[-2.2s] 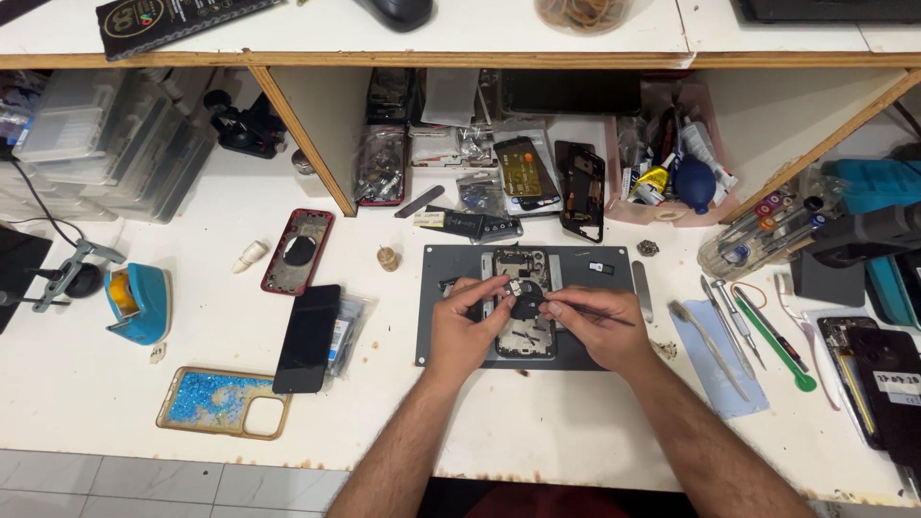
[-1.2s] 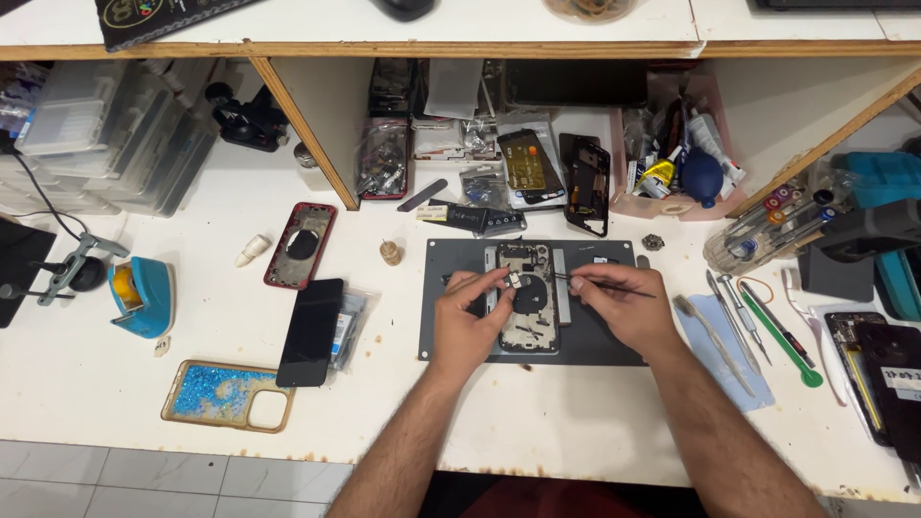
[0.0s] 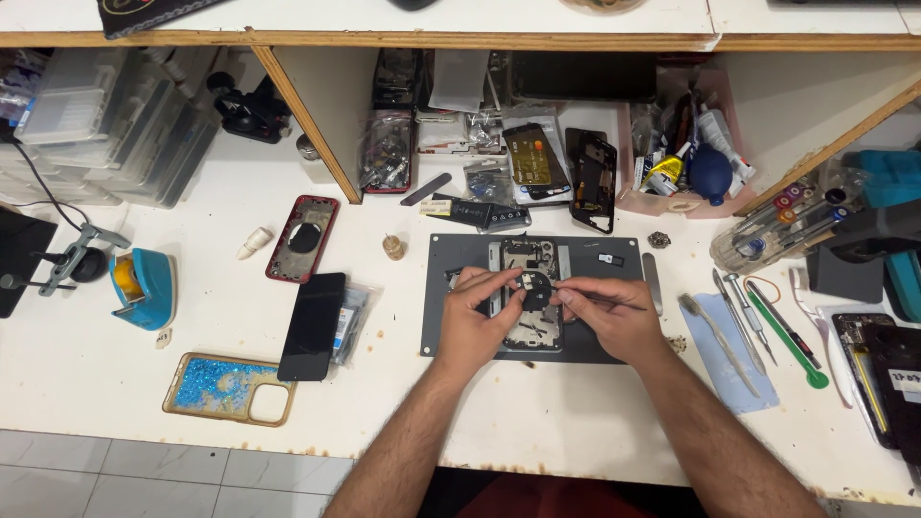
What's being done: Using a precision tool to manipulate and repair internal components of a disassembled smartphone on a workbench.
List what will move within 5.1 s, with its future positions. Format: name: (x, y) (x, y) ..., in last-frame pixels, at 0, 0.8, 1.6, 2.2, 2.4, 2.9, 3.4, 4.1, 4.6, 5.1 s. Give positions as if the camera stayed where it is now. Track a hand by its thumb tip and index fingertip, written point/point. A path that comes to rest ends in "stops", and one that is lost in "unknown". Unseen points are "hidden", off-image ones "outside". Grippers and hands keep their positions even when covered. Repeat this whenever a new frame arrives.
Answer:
right hand: (562, 295)/(559, 281) (563, 299)/(559, 284) (561, 298)/(559, 283) (559, 300)/(557, 286) (559, 299)/(557, 285) (559, 302)/(557, 287) (560, 299)/(557, 288) (578, 284)/(577, 272) (569, 296)/(568, 280) (562, 301)/(561, 285)

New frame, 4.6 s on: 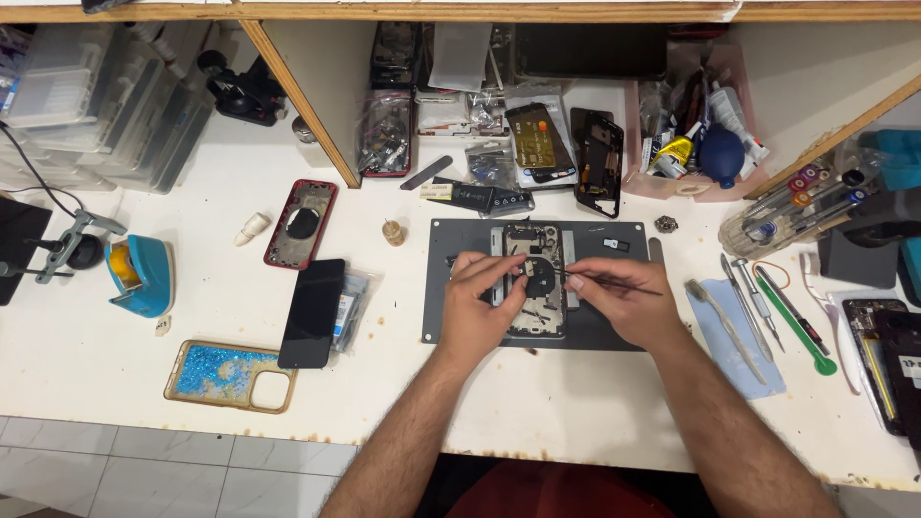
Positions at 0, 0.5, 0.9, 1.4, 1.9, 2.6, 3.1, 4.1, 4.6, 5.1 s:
black precision tweezers: (612, 283) (604, 286) (604, 286) (610, 281) (605, 284) (613, 276) (615, 278) (595, 288) (589, 316) (617, 274)
left hand: (524, 279)/(525, 254) (525, 280)/(529, 256) (526, 280)/(529, 256) (526, 281)/(529, 257) (527, 281)/(531, 258) (523, 278)/(524, 254) (524, 277)/(524, 253) (531, 278)/(531, 267) (533, 287)/(535, 269) (447, 250)/(448, 238)
right hand: (573, 283)/(573, 266) (566, 288)/(565, 272) (568, 286)/(565, 272) (571, 281)/(571, 267) (565, 285)/(563, 270) (576, 273)/(576, 260) (579, 273)/(580, 263) (554, 281)/(556, 267) (563, 293)/(557, 292) (593, 260)/(578, 247)

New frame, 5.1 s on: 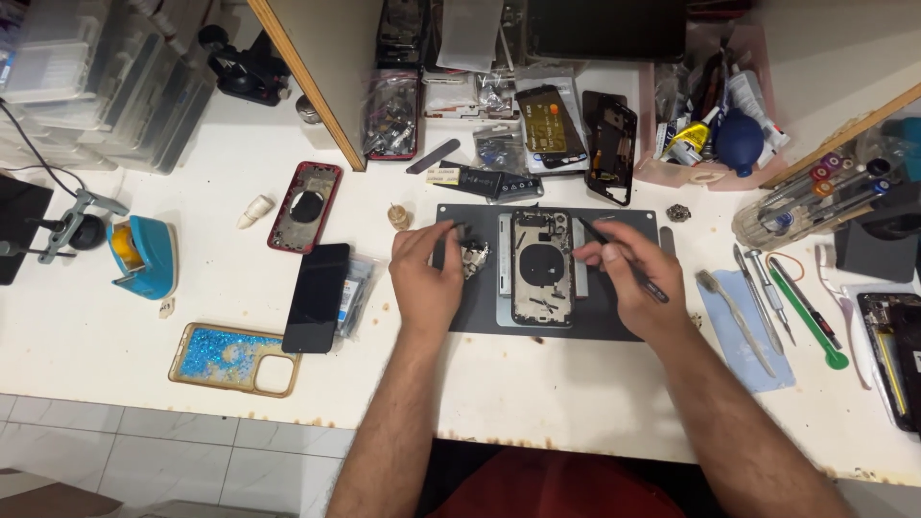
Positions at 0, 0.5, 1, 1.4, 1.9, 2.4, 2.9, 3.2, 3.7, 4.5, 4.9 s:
black precision tweezers: (626, 263) (596, 299) (593, 296) (611, 284) (610, 280) (606, 284) (606, 287) (630, 261) (613, 263) (634, 275) (628, 271)
left hand: (451, 237)/(452, 224) (462, 256)/(463, 245) (477, 249)/(480, 246) (545, 285)/(547, 273) (544, 278)/(544, 274) (542, 276)/(544, 272) (545, 276)/(546, 269) (526, 264)/(532, 257) (512, 264)/(525, 256) (536, 305)/(542, 299) (529, 270)/(533, 266)
right hand: (602, 249)/(587, 235) (561, 302)/(570, 304) (558, 300)/(574, 303) (562, 287)/(592, 292) (560, 285)/(587, 288) (561, 280)/(582, 292) (560, 280)/(580, 294) (589, 248)/(604, 264) (575, 251)/(584, 258) (607, 259)/(585, 238) (584, 269)/(581, 249)

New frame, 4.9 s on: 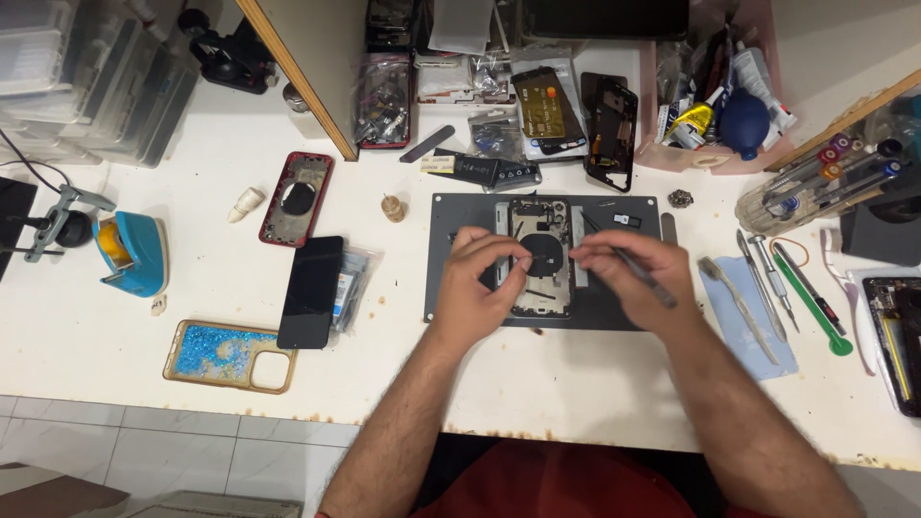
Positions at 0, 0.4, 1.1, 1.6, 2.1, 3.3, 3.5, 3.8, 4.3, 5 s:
black precision tweezers: (630, 262) (595, 286) (602, 276) (600, 276) (614, 268) (600, 279) (592, 303) (584, 314) (583, 302) (645, 262)
left hand: (528, 262)/(532, 258) (538, 272)/(538, 263) (542, 262)/(544, 252) (541, 257)/(545, 253) (540, 264)/(548, 247) (459, 254)/(459, 247) (462, 254)/(460, 249) (492, 263)/(492, 259) (530, 296)/(534, 291) (532, 263)/(537, 254)
right hand: (585, 260)/(582, 240) (554, 272)/(552, 261) (558, 269)/(562, 253) (561, 261)/(561, 251) (567, 257)/(574, 240) (566, 278)/(564, 266) (562, 300)/(559, 292) (561, 307)/(564, 307) (554, 307)/(560, 295) (631, 230)/(598, 239)

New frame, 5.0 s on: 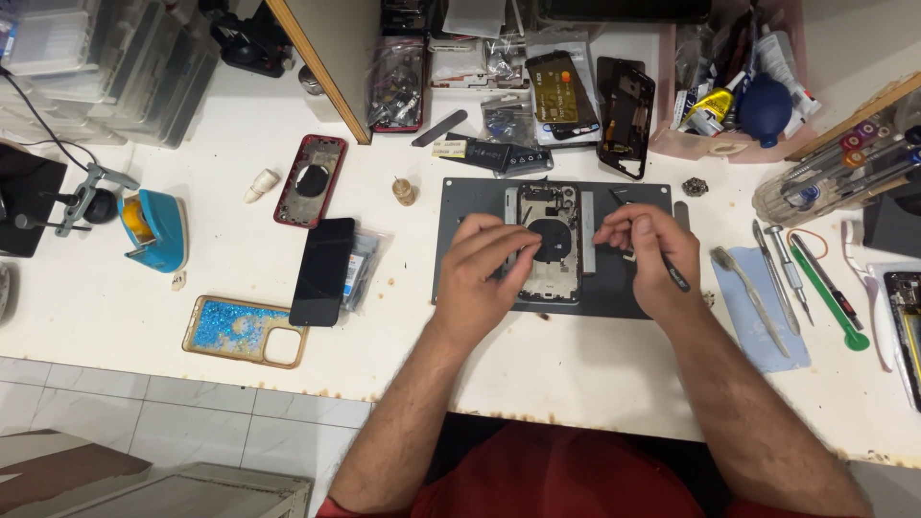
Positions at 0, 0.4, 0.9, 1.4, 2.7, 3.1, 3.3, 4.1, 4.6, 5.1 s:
black precision tweezers: (653, 248) (654, 247) (654, 244) (653, 242) (632, 238) (654, 238) (651, 237) (648, 237) (641, 240) (634, 259)
thin black strip: hidden hidden (438, 213) (431, 219) (420, 223) stops
left hand: (538, 245)/(543, 236) (532, 240)/(538, 230) (430, 220)/(437, 207) (420, 226)/(423, 216) (514, 224)/(510, 195) (511, 224)/(504, 193) (465, 211)/(472, 185) (482, 257)/(484, 217) (482, 254)/(486, 231) (482, 258)/(490, 219)
right hand: (639, 215)/(606, 224) (646, 218)/(608, 219) (662, 216)/(622, 192) (662, 218)/(623, 186) (603, 226)/(608, 202) (648, 200)/(628, 194) (638, 203)/(619, 196) (630, 204)/(612, 200) (605, 244)/(614, 236) (604, 248)/(626, 259)

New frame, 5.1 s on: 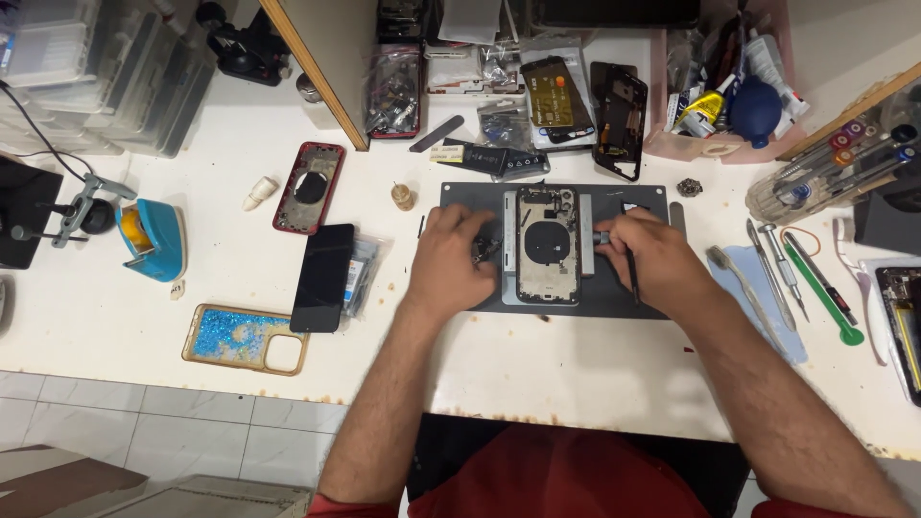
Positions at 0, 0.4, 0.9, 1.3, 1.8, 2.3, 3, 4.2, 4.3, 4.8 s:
phone chassis with black charging coil: (547, 245) (547, 245) (547, 245) (547, 246) (562, 257) (541, 270) (520, 274) (479, 308) (483, 312) (440, 308)
black precision tweezers: (630, 259) (637, 260) (632, 264) (633, 260) (649, 262) (674, 262) (752, 228) (701, 233) stops
left hand: (480, 261)/(487, 222) (522, 289)/(516, 311) (522, 277)/(535, 298) (521, 283)/(539, 292) (530, 299)/(545, 271) (505, 284)/(534, 257) (497, 277)/(520, 254) (445, 315)/(484, 285) (454, 321)/(488, 280) (408, 328)/(436, 277)
right hand: (600, 248)/(622, 259) (603, 249)/(627, 259) (599, 249)/(623, 258) (598, 247)/(624, 252) (597, 254)/(633, 263) (656, 231)/(642, 238) (744, 232)/(739, 220) unknown

